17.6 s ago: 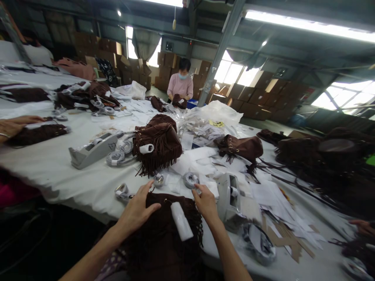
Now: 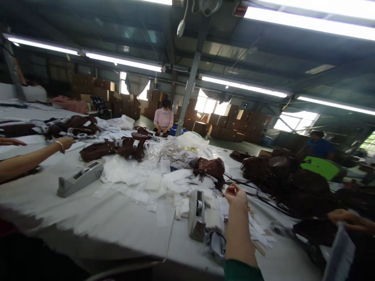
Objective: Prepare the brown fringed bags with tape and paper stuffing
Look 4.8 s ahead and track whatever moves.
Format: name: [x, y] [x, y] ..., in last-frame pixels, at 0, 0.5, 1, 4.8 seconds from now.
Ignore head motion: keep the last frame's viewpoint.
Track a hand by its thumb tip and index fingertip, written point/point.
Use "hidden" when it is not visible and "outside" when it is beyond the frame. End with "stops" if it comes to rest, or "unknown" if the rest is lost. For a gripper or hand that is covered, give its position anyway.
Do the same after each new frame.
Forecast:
right hand: [234, 179]/[234, 180] [266, 138]/[270, 132] [222, 176]/[220, 174] unknown

